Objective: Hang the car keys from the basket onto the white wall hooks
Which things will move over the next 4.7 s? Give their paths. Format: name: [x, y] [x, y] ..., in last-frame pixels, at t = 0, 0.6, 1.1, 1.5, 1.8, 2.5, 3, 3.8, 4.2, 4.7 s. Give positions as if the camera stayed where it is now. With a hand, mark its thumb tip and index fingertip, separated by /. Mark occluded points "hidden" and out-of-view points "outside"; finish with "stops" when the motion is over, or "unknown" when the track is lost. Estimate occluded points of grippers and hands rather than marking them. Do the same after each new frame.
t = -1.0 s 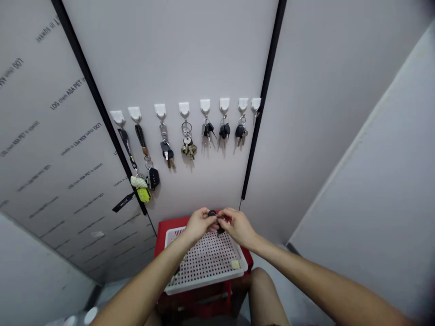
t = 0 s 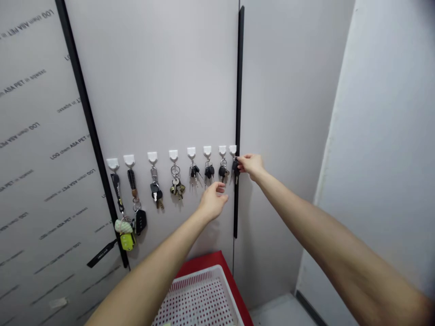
lanyard keychain with neon green tag: [123, 224] [123, 224] [123, 224] [123, 224] [118, 195] [95, 203] [115, 224] [78, 208] [85, 195] [172, 297]
car fob with leather strap: [139, 215] [139, 215] [139, 215] [139, 215] [135, 211] [107, 186] [125, 216] [57, 204] [77, 191] [167, 305]
black keys with silver clip: [156, 190] [156, 190] [156, 190] [156, 190] [155, 189] [145, 173] [147, 174] [182, 249] [197, 280] [194, 286]
left hand: [227, 197]/[226, 188] [195, 226]/[193, 217] [155, 205]/[125, 173] [154, 212]/[131, 179] [132, 202]/[113, 196] [109, 159]/[106, 164] [127, 185]/[126, 187] [104, 169]/[97, 175] [87, 150]/[91, 156] [182, 278]/[180, 275]
right hand: [237, 159]/[239, 160] [215, 209]/[213, 208] [174, 199]/[189, 164] [160, 209]/[173, 171] [150, 196]/[156, 182] [140, 163]/[144, 171] [140, 163]/[144, 170] [177, 236]/[183, 240] [193, 268]/[194, 275] [196, 201]/[196, 192]

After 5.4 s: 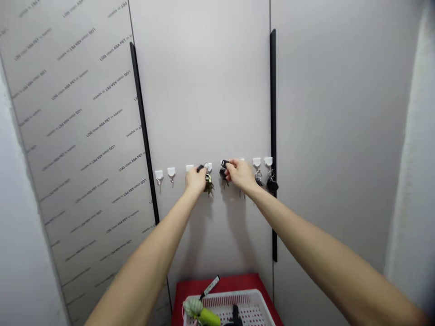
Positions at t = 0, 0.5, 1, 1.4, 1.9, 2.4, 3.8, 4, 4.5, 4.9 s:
lanyard keychain with neon green tag: [200, 311] [200, 311] [200, 311] [200, 311] [200, 311] [200, 311] [200, 311] [200, 311] [200, 311] [196, 321]
brass and silver key bunch: [208, 183] [223, 289] [222, 320] stops
black keys with one silver key: [224, 173] [233, 274] [281, 312] [281, 312] [281, 312] hidden hidden hidden hidden hidden
black-headed key bunch: [242, 184] [242, 184] [244, 183] [243, 161] [238, 290] hidden hidden hidden hidden hidden
black-headed key bunch: [259, 181] [259, 181] [256, 182] [259, 168] hidden hidden hidden hidden hidden hidden
left hand: [206, 171]/[207, 174] [224, 268]/[228, 277] [253, 189]/[244, 187] [248, 167]/[247, 171] [233, 283]/[235, 283] [221, 313]/[217, 309] [191, 200]/[198, 228] [191, 205]/[196, 234] [193, 291]/[191, 288] outside/[193, 317]
right hand: [226, 167]/[223, 168] [230, 257]/[226, 266] [259, 185]/[262, 178] [265, 161]/[259, 159] [253, 236]/[244, 234] [277, 175]/[275, 178] [223, 195]/[221, 222] [221, 200]/[221, 228] [194, 309]/[201, 307] outside/[197, 320]

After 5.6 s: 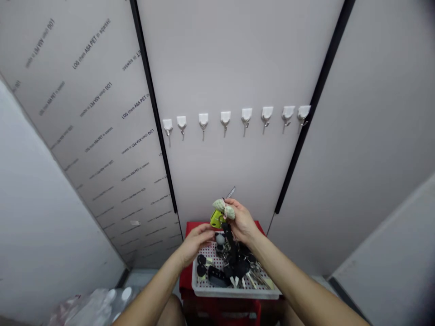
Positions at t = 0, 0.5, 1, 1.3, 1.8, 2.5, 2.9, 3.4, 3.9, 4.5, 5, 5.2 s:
lanyard keychain with neon green tag: [222, 216] [215, 214] [210, 216] [217, 225] [185, 197] [168, 180] [173, 181] stops
brass and silver key bunch: [224, 247] [224, 247] [224, 247] [224, 247] [224, 247] [224, 247] [224, 247] [222, 250] [215, 233] [218, 205] [185, 149] [183, 149]
left hand: [214, 232]/[216, 227] [224, 221]/[224, 220] [209, 200]/[212, 207] [208, 207]/[206, 209] [190, 173]/[190, 172] [170, 153]/[169, 152] [192, 209]/[196, 203] [219, 253]/[221, 249] [216, 223]/[214, 219] [203, 198]/[202, 193] [179, 145]/[180, 137] [178, 145]/[180, 136]
right hand: [223, 206]/[224, 203] [217, 205]/[217, 203] [220, 212]/[213, 203] [210, 195]/[208, 197] [186, 161]/[188, 158] [168, 143]/[175, 129] [206, 205]/[202, 199] [229, 254]/[223, 249] [219, 236]/[216, 241] [211, 188]/[211, 193] [184, 131]/[182, 133] [182, 131]/[180, 132]

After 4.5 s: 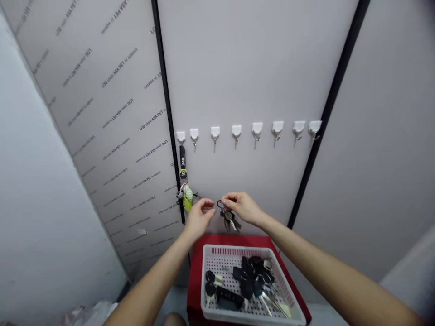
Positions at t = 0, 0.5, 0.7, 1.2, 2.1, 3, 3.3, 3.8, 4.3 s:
car fob with leather strap: [229, 298] [229, 298] [229, 298] [229, 298] [230, 292] [241, 248] [224, 259] [222, 248] [214, 179]
brass and silver key bunch: [229, 218] [197, 160] stops
left hand: [214, 210]/[213, 205] [193, 157]/[193, 149] [191, 157]/[193, 148] [200, 212]/[204, 203] [225, 295]/[226, 288] [237, 246]/[237, 240] [234, 241]/[233, 241] [228, 220]/[226, 225] [218, 157]/[216, 157]
right hand: [223, 201]/[222, 205] [197, 144]/[196, 146] [195, 144]/[193, 145] [213, 194]/[208, 192] [236, 300]/[234, 289] [229, 236]/[229, 235] [236, 227]/[237, 224] [223, 217]/[223, 212] [213, 142]/[215, 142]

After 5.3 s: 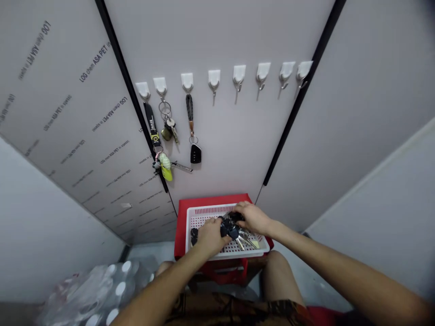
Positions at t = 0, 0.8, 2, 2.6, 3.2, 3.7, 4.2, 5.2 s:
black-headed key bunch: [224, 227] [211, 203] [215, 112] stops
black-headed key bunch: hidden [232, 217] [232, 217] [226, 218] [221, 202] [242, 114] [235, 107] [237, 112]
left hand: [227, 237]/[223, 225] [215, 197]/[214, 191] [209, 164]/[211, 152] [219, 223]/[222, 216] [222, 193]/[224, 195] [238, 118]/[242, 107] [235, 119]/[238, 105] [220, 230]/[221, 227]
right hand: [240, 225]/[233, 217] [217, 199]/[216, 201] [229, 138]/[226, 138] [229, 222]/[223, 218] [227, 198]/[224, 198] [246, 95]/[246, 101] [244, 87]/[242, 91] [232, 235]/[229, 227]

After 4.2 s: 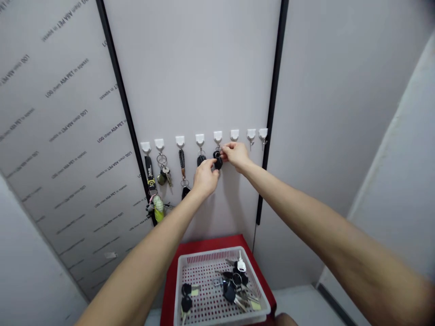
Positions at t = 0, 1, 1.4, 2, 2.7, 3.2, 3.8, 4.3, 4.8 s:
black keys with silver clip: [230, 291] [226, 284] [227, 287] [238, 187] [234, 169] stops
black keys with one silver key: [239, 268] [239, 268] [239, 268] [239, 268] [239, 268] [241, 273] [226, 274] [237, 218] [256, 152]
left hand: [217, 171]/[219, 160] [213, 285]/[214, 281] [216, 268]/[222, 266] [236, 201]/[237, 188] [235, 188]/[232, 174] [235, 277]/[238, 264] [225, 265]/[228, 267] [234, 209]/[234, 205] [256, 173]/[257, 159]
right hand: [222, 148]/[221, 150] [226, 292]/[223, 280] [224, 278]/[219, 278] [238, 171]/[234, 179] [238, 156]/[236, 161] [247, 271]/[243, 269] [234, 270]/[227, 267] [238, 208]/[238, 213] [257, 142]/[259, 147]

